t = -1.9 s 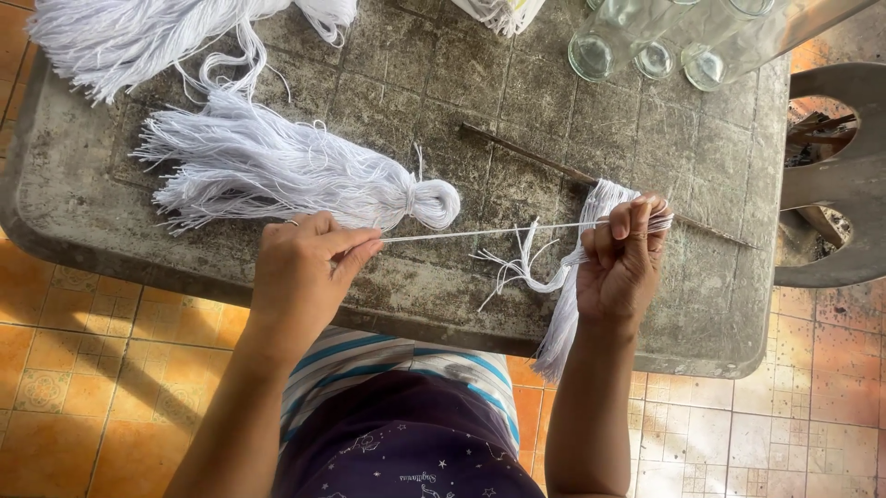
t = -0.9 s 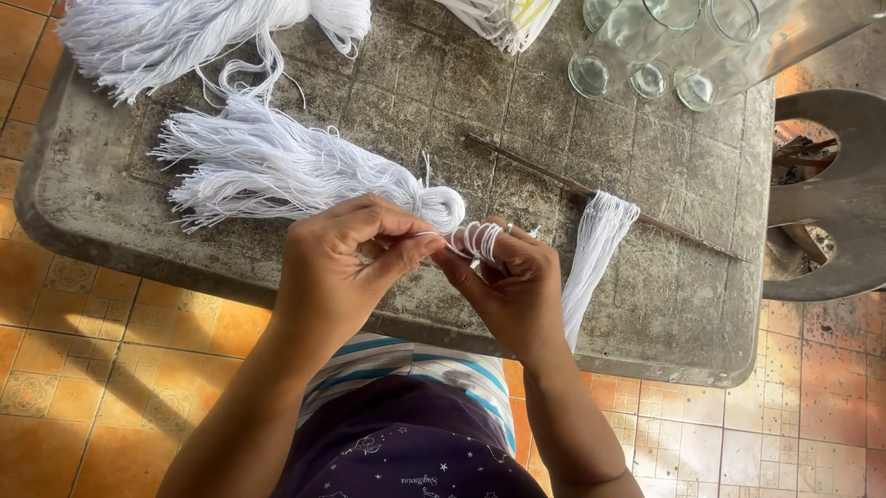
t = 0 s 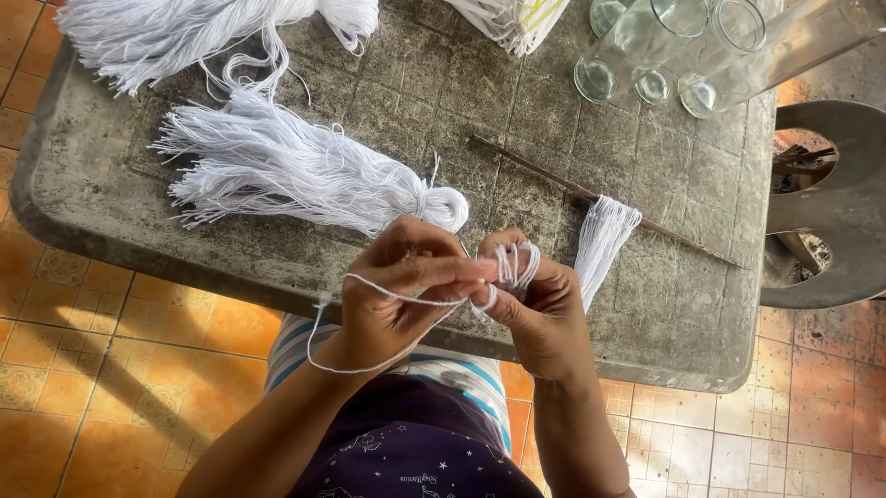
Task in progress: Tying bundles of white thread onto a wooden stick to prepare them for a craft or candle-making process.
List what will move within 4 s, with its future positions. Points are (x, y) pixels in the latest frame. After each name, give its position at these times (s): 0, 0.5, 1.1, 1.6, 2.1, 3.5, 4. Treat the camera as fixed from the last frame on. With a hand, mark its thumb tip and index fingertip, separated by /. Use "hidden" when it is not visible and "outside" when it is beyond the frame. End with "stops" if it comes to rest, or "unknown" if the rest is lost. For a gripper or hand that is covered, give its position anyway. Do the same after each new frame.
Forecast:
small bunch of looped white threads: (512, 267) (509, 258) (501, 263) stops
left hand: (474, 282)/(484, 264) (495, 286)/(482, 276) (488, 261)/(496, 244) (467, 258)/(465, 258) (467, 255)/(463, 257) (467, 257)/(462, 251) (449, 246)/(446, 252)
right hand: (469, 290)/(479, 281) (494, 250)/(495, 246) (493, 262)/(483, 263) (492, 249)/(475, 261) (481, 252)/(469, 264) (460, 269)/(465, 264) (480, 267)/(482, 271)

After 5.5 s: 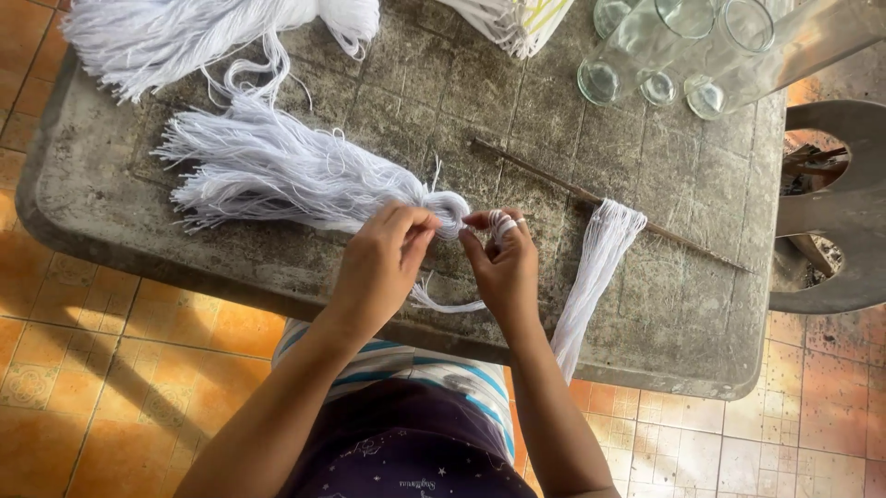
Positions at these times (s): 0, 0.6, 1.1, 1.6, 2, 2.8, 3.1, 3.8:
small bunch of looped white threads: (498, 238) (489, 232) (586, 269) (586, 303) (652, 270) (483, 275) (501, 262) (506, 258)
left hand: (432, 234)/(435, 229) (439, 220)/(438, 221) (424, 210)/(440, 201) (472, 235)/(500, 241) (415, 229)/(416, 259) (462, 257)/(465, 274) (467, 253)/(467, 266) (468, 277)/(465, 287)
right hand: (462, 236)/(466, 231) (450, 226)/(457, 203) (528, 268)/(535, 264) (530, 321)/(566, 289) (622, 240)/(629, 247) (445, 280)/(448, 288) (470, 277)/(464, 261) (468, 262)/(467, 261)

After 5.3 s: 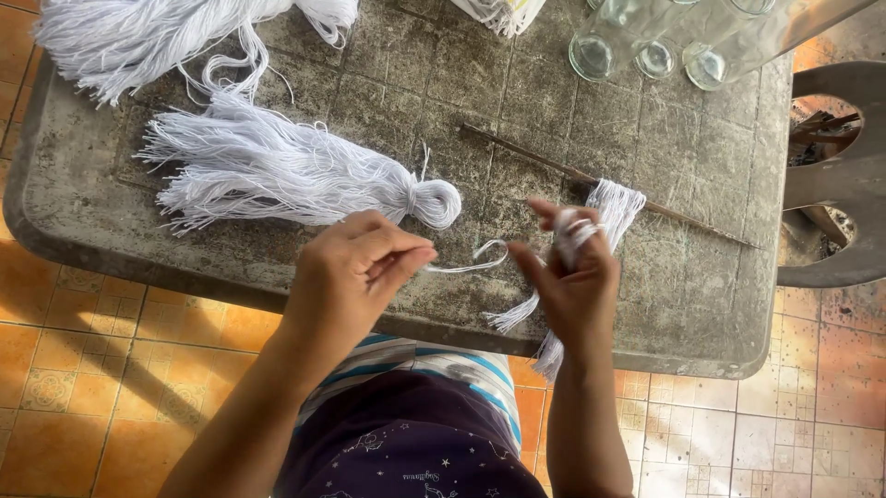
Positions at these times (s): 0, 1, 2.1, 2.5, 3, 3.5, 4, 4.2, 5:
small bunch of looped white threads: (570, 249) (506, 263) (504, 256) (494, 250) (489, 250) (484, 256) (484, 256) (490, 251) (485, 270)
left hand: (423, 248)/(426, 251) (463, 278)/(473, 265) (465, 266)/(474, 254) (462, 251)/(467, 249) (461, 256)/(465, 252) (430, 244)/(435, 246) (420, 243)/(420, 241) (443, 266)/(446, 264) (461, 275)/(483, 237)
right hand: (505, 247)/(537, 237) (474, 283)/(479, 270) (476, 266)/(479, 266) (482, 247)/(470, 255) (478, 244)/(464, 251) (478, 253)/(465, 261) (456, 256)/(454, 259) (483, 237)/(459, 234) (466, 278)/(459, 277)

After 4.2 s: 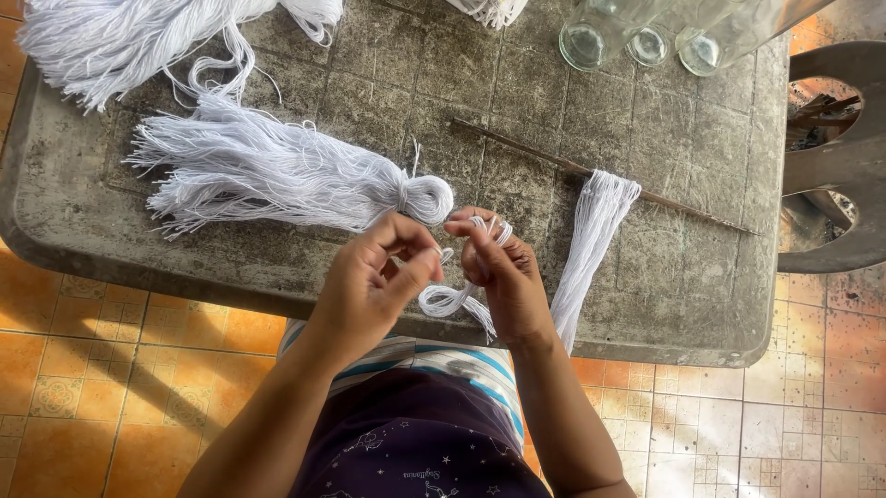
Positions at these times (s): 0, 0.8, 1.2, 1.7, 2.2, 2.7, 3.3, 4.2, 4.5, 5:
small bunch of looped white threads: (482, 246) (477, 266) (555, 281) (494, 235) (520, 254) (562, 277) (484, 254) (487, 250) (491, 249) (477, 267)
left hand: (433, 262)/(437, 260) (453, 271)/(473, 232) (472, 330)/(473, 339) (430, 215)/(424, 213) (459, 211)/(467, 207) (453, 246)/(496, 220) (446, 249)/(452, 225) (452, 265)/(451, 276) (449, 278)/(451, 278) (456, 240)/(450, 247)
right hand: (474, 232)/(451, 230) (459, 274)/(453, 273) (625, 208)/(597, 204) (437, 218)/(445, 204) (473, 230)/(475, 229) (525, 282)/(529, 294) (453, 268)/(448, 269) (467, 256)/(449, 248) (461, 250)/(451, 248) (426, 286)/(430, 280)

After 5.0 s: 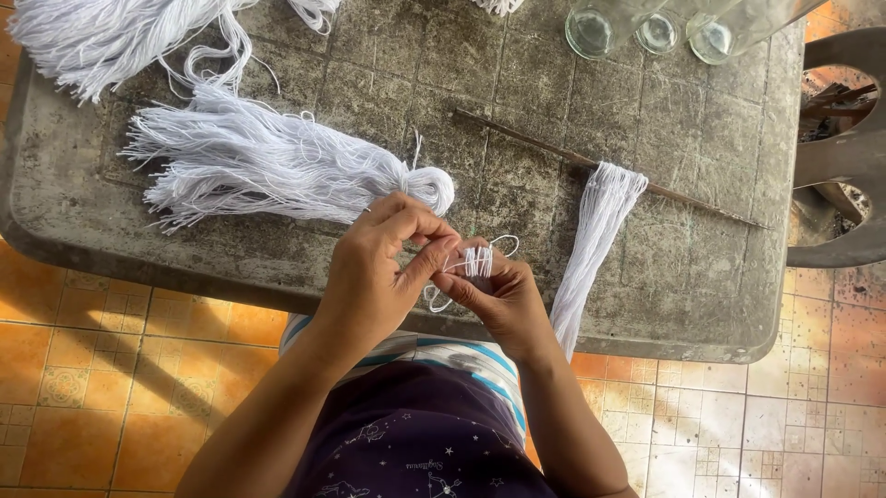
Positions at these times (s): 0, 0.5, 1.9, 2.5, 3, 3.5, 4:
small bunch of looped white threads: (478, 263) (482, 262) (482, 272) (502, 253) (502, 252) (495, 256) (482, 257)
left hand: (456, 236)/(449, 243) (442, 247)/(449, 220) (459, 282)/(467, 280) (454, 260)/(456, 245) (466, 246)/(466, 247) (461, 255)/(463, 252) (435, 237)/(442, 241)
right hand: (426, 282)/(430, 276) (437, 277)/(440, 277) (443, 281)/(440, 270) (471, 255)/(474, 248) (472, 257)/(482, 252) (475, 255)/(475, 261) (479, 248)/(464, 252)

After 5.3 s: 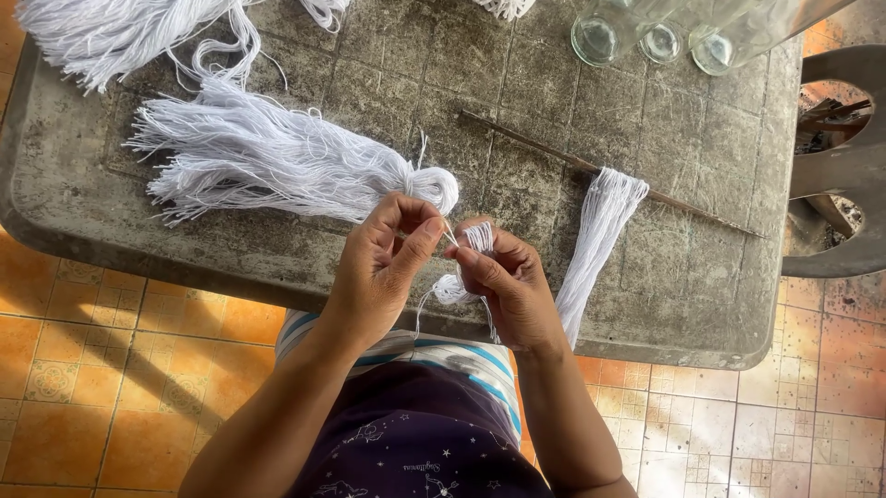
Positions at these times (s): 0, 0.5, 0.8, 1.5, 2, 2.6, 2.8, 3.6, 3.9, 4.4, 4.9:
wooden stick hung with white threads: (609, 174) (609, 174) (609, 174) (609, 174) (609, 174) (609, 174) (609, 174) (609, 174) (609, 174) (634, 173) (513, 195)
small bunch of looped white threads: (476, 255) (477, 250) (469, 250) (486, 252) (487, 258) (476, 256) (484, 255) (518, 278) (602, 301) (611, 330) (626, 292)
left hand: (436, 225)/(442, 230) (443, 231)/(446, 239) (448, 251)/(451, 265) (477, 257)/(468, 243) (457, 242)/(468, 255) (458, 246)/(462, 253) (444, 242)/(451, 250) (529, 302)/(536, 243) (567, 303)/(572, 316) (601, 161)/(615, 154) (457, 201)/(437, 184)
right hand: (459, 248)/(451, 246) (458, 240)/(453, 236) (471, 236)/(458, 238) (494, 229)/(487, 231) (501, 225)/(487, 228) (477, 233)/(465, 230) (494, 224)/(484, 230) (481, 286)/(494, 283) (602, 325)/(613, 313) (589, 409)/(592, 411) (677, 256)/(661, 253)

